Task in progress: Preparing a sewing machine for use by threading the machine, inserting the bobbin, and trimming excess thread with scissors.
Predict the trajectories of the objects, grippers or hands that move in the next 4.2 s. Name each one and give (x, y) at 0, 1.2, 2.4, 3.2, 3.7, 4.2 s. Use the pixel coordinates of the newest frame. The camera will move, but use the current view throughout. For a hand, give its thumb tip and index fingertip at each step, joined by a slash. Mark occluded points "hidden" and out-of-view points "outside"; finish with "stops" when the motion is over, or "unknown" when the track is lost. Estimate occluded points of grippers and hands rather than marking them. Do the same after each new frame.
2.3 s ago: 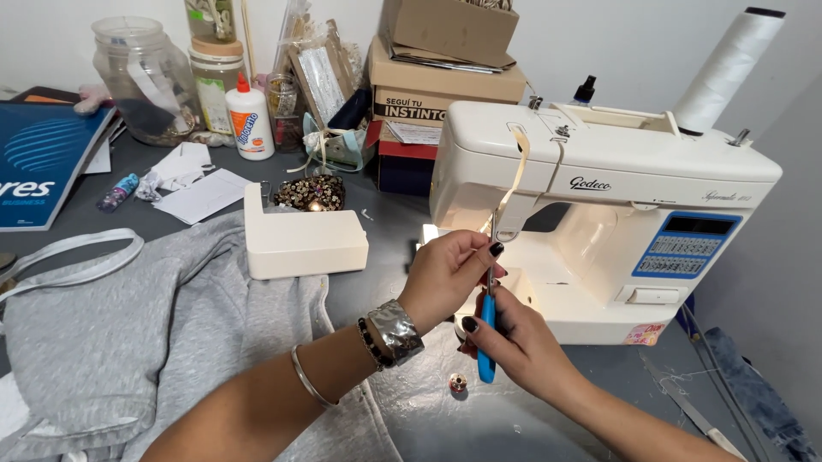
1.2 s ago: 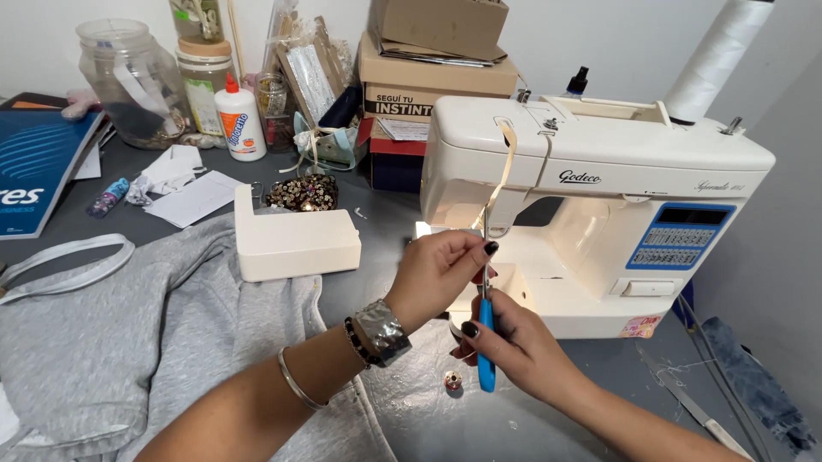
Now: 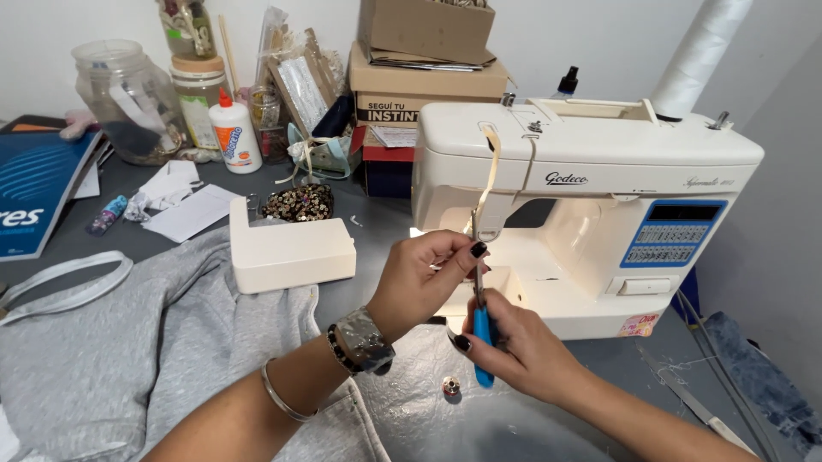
blue-handled scissors: (480, 305) (478, 291) hidden (431, 419) (434, 409) (434, 409)
white sewing thread: (480, 245) (489, 234) (501, 270) (457, 251) (492, 341) (474, 259)
left hand: (478, 250)/(483, 262) (486, 231)/(496, 239) (485, 260)/(504, 260) (457, 286)/(456, 251) (555, 378)/(591, 396) (468, 265)/(460, 270)
right hand: (463, 337)/(473, 329) (468, 309)/(473, 325) (439, 441)/(455, 436) (449, 425)/(450, 407) (463, 374)/(463, 364) (450, 372)/(457, 366)

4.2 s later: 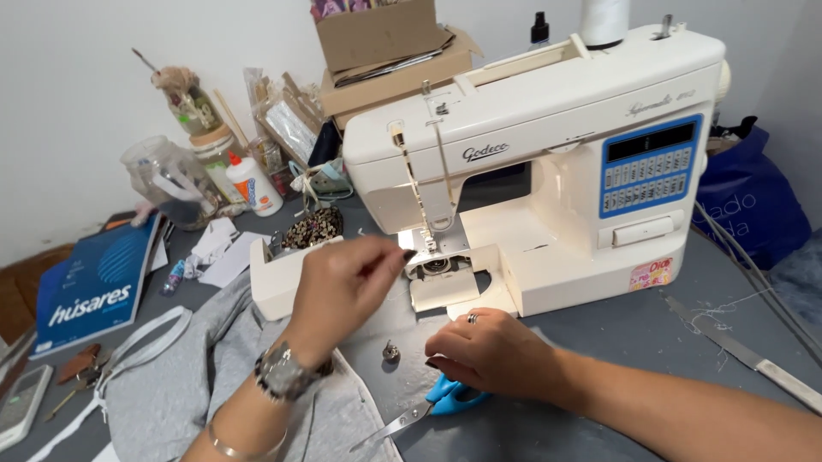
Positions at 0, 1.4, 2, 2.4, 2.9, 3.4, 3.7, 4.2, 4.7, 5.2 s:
white sewing thread: (411, 252) (444, 51) (388, 38) (287, 105) (203, 131) (232, 107) (228, 86) (91, 141) (305, 89) (345, 97)
left hand: (404, 259)/(402, 264) (437, 66)/(432, 73) (280, 44)/(271, 66) (136, 140)/(155, 156) outside/(6, 173) outside outside/(13, 127) (62, 126)/(64, 134) (219, 114)/(228, 112) (328, 80)/(346, 73)
right hand: (432, 360)/(437, 353) (463, 39)/(466, 39) (494, 11)/(492, 22) (454, 64)/(449, 68) (436, 71)/(431, 75) (424, 106)/(409, 104) (458, 119)/(437, 113) (427, 161)/(400, 125) (403, 84)/(390, 70) (349, 133)/(355, 127)

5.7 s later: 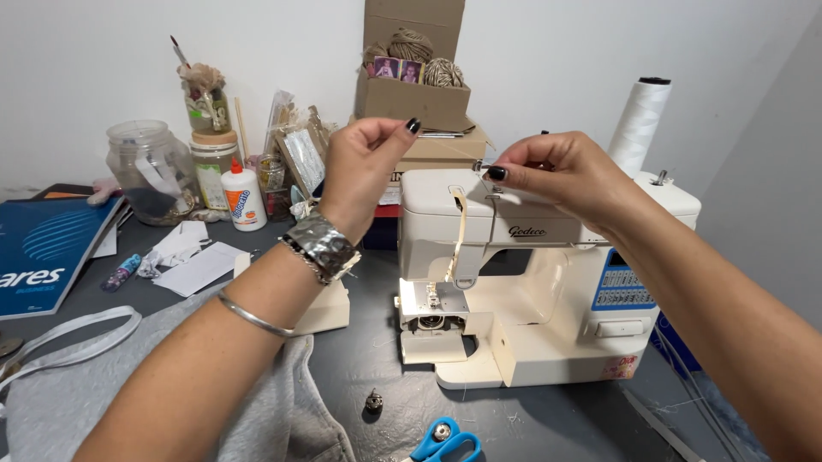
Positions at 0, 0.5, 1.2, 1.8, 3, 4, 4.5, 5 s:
white sewing thread: (452, 148) (478, 167) (482, 177) (504, 192) (516, 222) (479, 299) (432, 280) (476, 212)
left hand: (413, 126)/(415, 128) (483, 226)/(486, 180) (485, 250)/(483, 154) (483, 243)/(482, 196) (457, 219)/(452, 194) (475, 294)/(483, 318) (421, 285)/(422, 280) (462, 195)/(460, 211)
right hand: (491, 183)/(491, 181) (478, 176)/(477, 180) (486, 187)/(484, 192) (529, 202)/(520, 188) (580, 244)/(572, 249) unknown

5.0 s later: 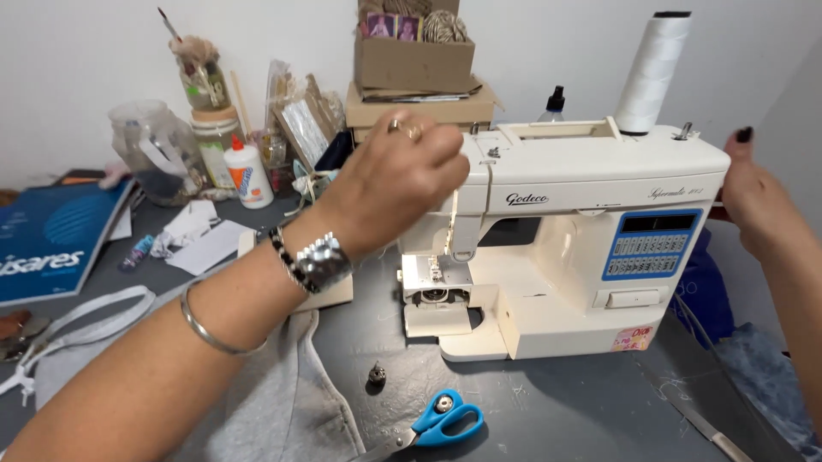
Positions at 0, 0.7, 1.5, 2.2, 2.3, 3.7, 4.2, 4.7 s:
white sewing thread: (460, 177) (454, 151) (441, 304) (436, 276) (436, 270) (424, 285) (423, 283) (434, 297)
left hand: (445, 159)/(442, 177) (445, 125)/(433, 144) (446, 349)/(426, 362) (391, 285)/(401, 298) (390, 281)/(399, 295) (420, 290)/(422, 292) (419, 293)/(419, 294) (425, 300)/(420, 302)
right hand: (743, 127)/(690, 171) (716, 178)/(696, 152) (484, 300)/(460, 257) (461, 276)/(466, 272) (461, 270)/(468, 269) unknown

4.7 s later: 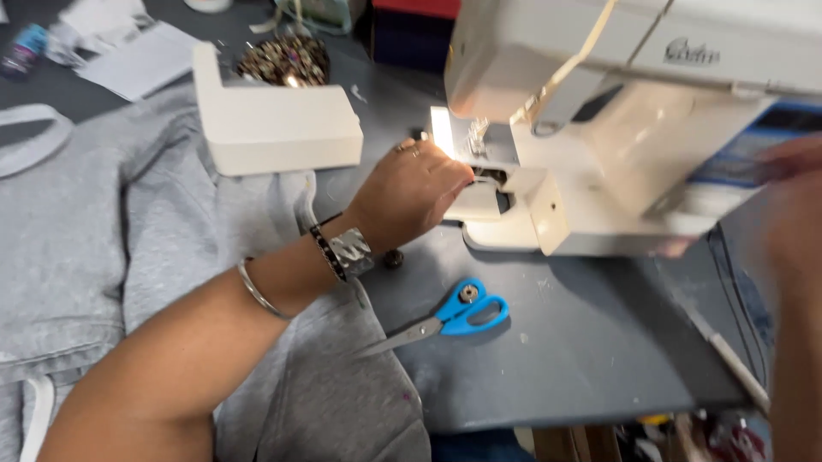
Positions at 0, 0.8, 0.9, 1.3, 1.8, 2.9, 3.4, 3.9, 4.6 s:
blue-handled scissors: (439, 325) (439, 325) (433, 320) (432, 320) (490, 326) (528, 263) (560, 281) (621, 314) (621, 314)
white sewing thread: (479, 177) (478, 171) (478, 179) (478, 183) (478, 175) (483, 175) (476, 171) (473, 150) (488, 137)
left hand: (466, 180)/(460, 182) (468, 182)/(460, 195) (469, 182)/(461, 194) (470, 186)/(464, 191) (470, 188)/(464, 198) (469, 199)/(476, 217) (462, 194)/(472, 212) (469, 164)/(466, 175) (468, 140)/(464, 156)
right hand: (671, 231)/(667, 212) (479, 292)/(424, 289) (482, 296)/(421, 291) (469, 291)/(449, 296) (528, 321)/(495, 298) (534, 308)/(516, 289) (576, 320)/(547, 304) (683, 342)/(633, 307) (497, 134)/(505, 140)

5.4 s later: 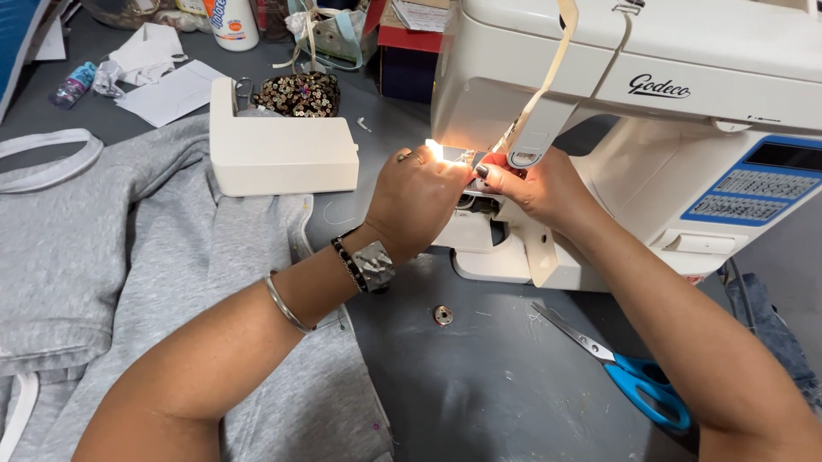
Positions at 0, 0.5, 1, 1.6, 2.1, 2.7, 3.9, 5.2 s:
white sewing thread: (471, 171) (464, 155) (472, 149) stops
right hand: (480, 171)/(486, 168) (537, 129)/(531, 111) (515, 131)/(509, 114) (508, 132)/(503, 116) (506, 134)/(501, 120) (501, 135)/(498, 122) (496, 136)/(496, 126) (489, 139)/(493, 132)

